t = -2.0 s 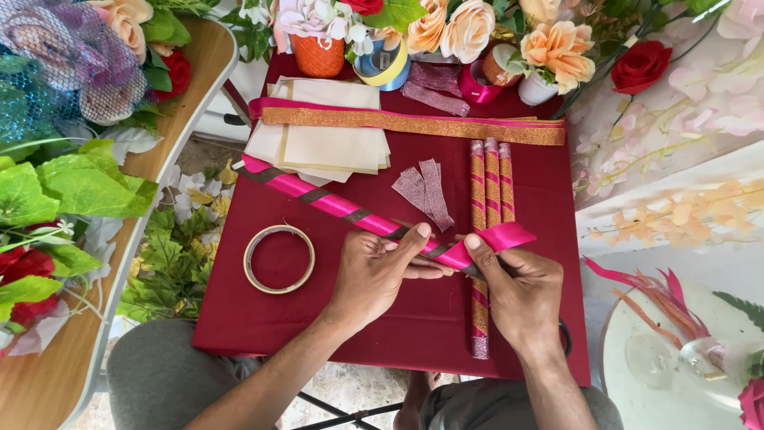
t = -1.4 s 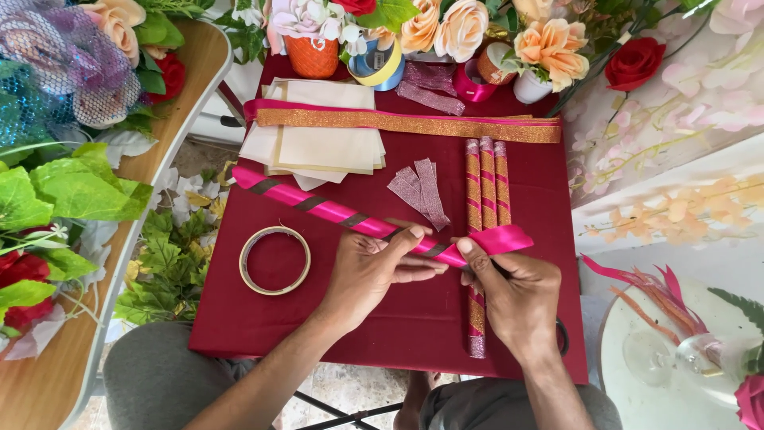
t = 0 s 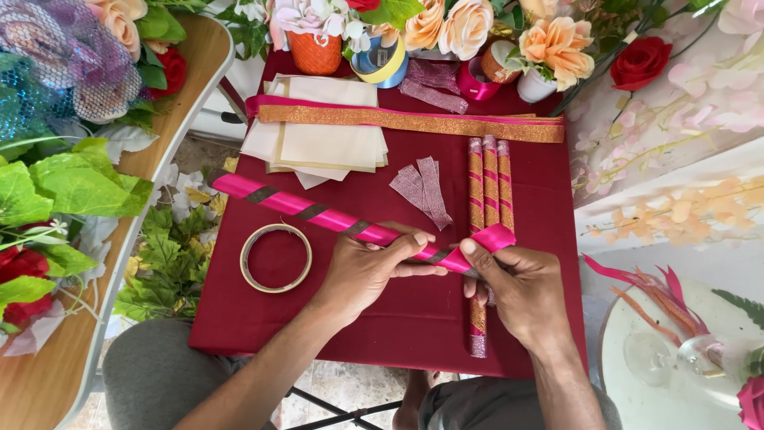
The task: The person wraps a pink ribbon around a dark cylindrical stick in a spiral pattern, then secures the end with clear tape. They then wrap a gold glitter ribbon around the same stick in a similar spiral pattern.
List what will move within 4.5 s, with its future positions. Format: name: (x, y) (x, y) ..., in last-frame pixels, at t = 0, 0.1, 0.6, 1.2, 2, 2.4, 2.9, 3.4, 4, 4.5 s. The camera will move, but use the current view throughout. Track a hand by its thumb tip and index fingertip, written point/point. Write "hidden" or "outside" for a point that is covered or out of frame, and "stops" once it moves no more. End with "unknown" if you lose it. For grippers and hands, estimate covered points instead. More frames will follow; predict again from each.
dark stick wrapped in pink ribbon: (349, 225) (347, 226) (352, 223) (340, 225) (339, 223) (335, 227) (334, 230) (342, 225) (335, 218) (329, 222)
left hand: (428, 236)/(430, 234) (431, 234)/(434, 233) (430, 235)/(412, 257) (435, 243)/(435, 238) (435, 241)/(430, 252) (434, 246)/(433, 245) (435, 254)/(438, 245) (437, 243)/(440, 231) (434, 242)/(435, 246) (431, 240)/(435, 241)
right hand: (466, 244)/(458, 260) (466, 242)/(460, 259) (460, 251)/(458, 259) (467, 241)/(459, 256) (461, 252)/(455, 250) (471, 242)/(465, 249) (468, 243)/(460, 250) (476, 241)/(464, 249) (464, 249)/(459, 241) (464, 249)/(458, 238)

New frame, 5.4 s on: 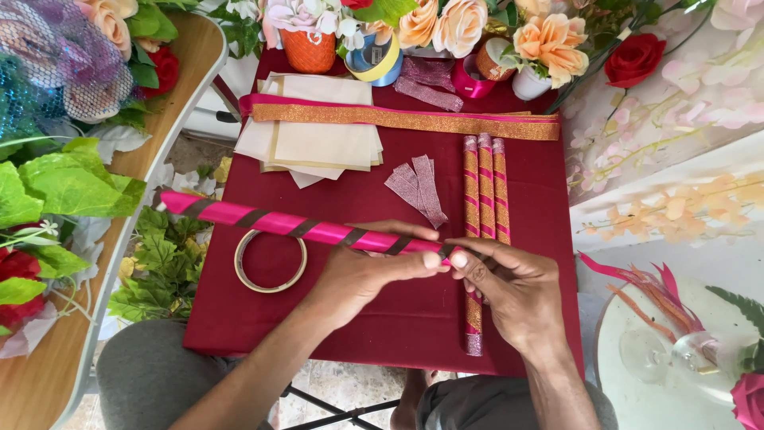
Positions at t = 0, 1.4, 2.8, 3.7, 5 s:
dark stick wrapped in pink ribbon: (308, 228) (304, 235) (341, 256) (301, 246) (299, 238)
left hand: (435, 265)/(437, 238) (431, 270)/(425, 250) (424, 288)/(419, 269) (439, 306)/(438, 280) (445, 303)/(435, 281)
right hand: (458, 265)/(455, 242) (490, 273)/(471, 249) outside (594, 390)/(588, 386) (463, 304)/(466, 302)

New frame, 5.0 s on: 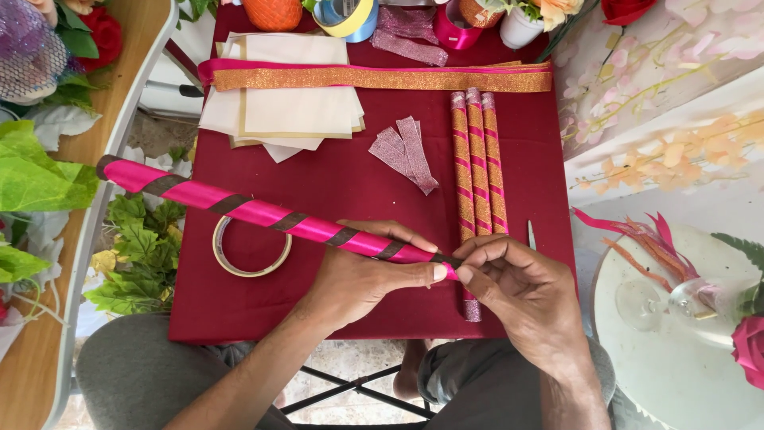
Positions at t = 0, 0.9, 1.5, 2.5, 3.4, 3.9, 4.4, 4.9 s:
dark stick wrapped in pink ribbon: (281, 219) (286, 222) (285, 218) (326, 208) (232, 251) (231, 248) (251, 272) (290, 299)
gold glitter ribbon: (382, 79) (382, 79) (382, 79) (382, 79) (408, 79) (401, 79) outside (489, 111)
left hand: (443, 275)/(431, 253) (443, 276)/(431, 253) (441, 284)/(433, 261) (373, 250)/(390, 209) (162, 115)/(204, 158) (173, 113)/(212, 160) (230, 123)/(252, 177) (296, 154)/(311, 215)
right hand: (461, 274)/(464, 272) (458, 277)/(465, 269) (466, 264)/(447, 274) (427, 331)/(420, 330) (256, 78)/(251, 65) (245, 63)/(237, 51) outside unknown

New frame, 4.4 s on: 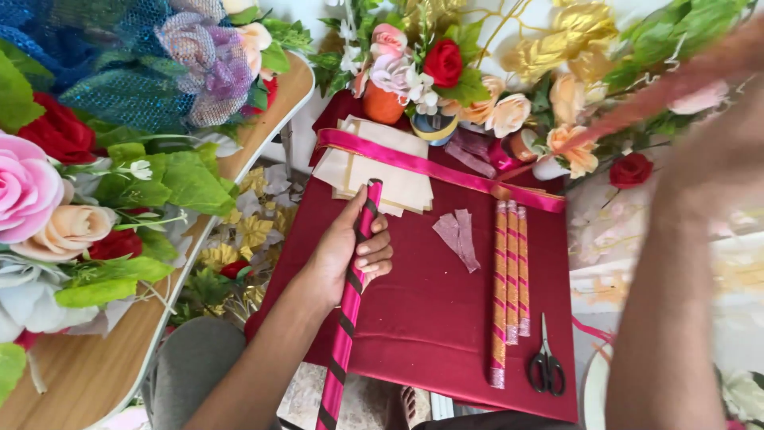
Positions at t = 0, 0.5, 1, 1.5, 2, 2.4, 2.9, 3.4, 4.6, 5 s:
dark stick wrapped in pink ribbon: (350, 305) (381, 334) (411, 358) (436, 352) (430, 356) (429, 358) (429, 359) (426, 360) (411, 384) (412, 391)
gold glitter ribbon: (633, 110) (551, 221) (471, 330) (481, 351) (477, 352) (480, 353) (479, 353) (479, 353) (482, 368) (485, 369)
left hand: (367, 188)/(374, 231) (418, 223)/(417, 270) (459, 268)/(460, 316) (485, 298)/(480, 329) (483, 305)/(467, 333) (485, 306)/(469, 334) (488, 309)/(469, 335) (486, 307)/(460, 337) (472, 334)/(454, 365) (483, 345)/(468, 375)

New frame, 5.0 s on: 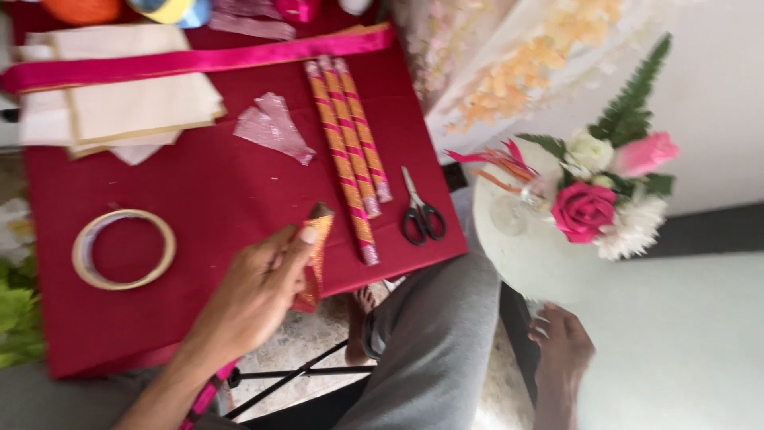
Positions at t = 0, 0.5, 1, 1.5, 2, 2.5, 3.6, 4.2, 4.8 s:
dark stick wrapped in pink ribbon: (248, 325) (267, 321) (276, 309) (273, 310) (279, 314) (280, 311) (234, 289) (252, 284) (257, 288)
gold glitter ribbon: (313, 265) (334, 233) (325, 235) (323, 234) (333, 237) (342, 235) (277, 232) (304, 237) (312, 236)
left hand: (310, 240)/(322, 273) (325, 246)/(324, 270) (323, 263)/(330, 240) (322, 238)/(314, 273) (327, 256)/(332, 242) (332, 242)/(322, 279) (242, 180)/(257, 237) (252, 173)/(270, 243) (264, 175)/(278, 246)
right hand: (549, 309)/(542, 308) (442, 265)/(439, 269) (327, 238)/(335, 234) (326, 244)/(326, 229) (338, 244)/(324, 202) (334, 226)/(334, 231) (257, 203)/(263, 217) (284, 211)/(291, 215) (290, 212)/(288, 222)

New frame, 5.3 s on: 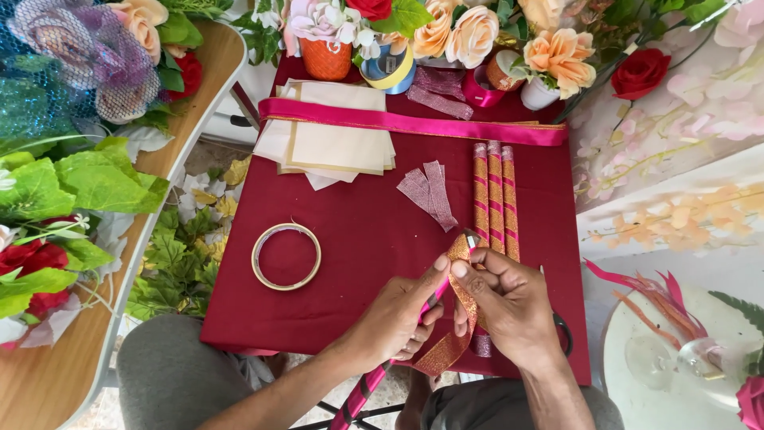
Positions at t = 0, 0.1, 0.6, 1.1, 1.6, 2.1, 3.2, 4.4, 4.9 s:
dark stick wrapped in pink ribbon: (403, 334) (403, 332) (400, 328) (400, 329) (399, 333) (403, 329) (395, 319) (400, 327) (405, 322)
left hand: (445, 260)/(420, 320) (443, 257)/(423, 321) (428, 240)/(410, 307) (430, 241)/(410, 308) (432, 249)/(409, 314) (441, 259)/(428, 320) (424, 239)/(408, 302) (433, 250)/(409, 315) (440, 255)/(417, 318)
right hand: (455, 271)/(454, 276) (454, 270)/(453, 274) (449, 274)/(451, 290) (447, 273)/(452, 291) (447, 281)/(433, 266) (450, 274)/(439, 277) (443, 276)/(454, 299) (444, 286)/(434, 284) (449, 276)/(445, 281)

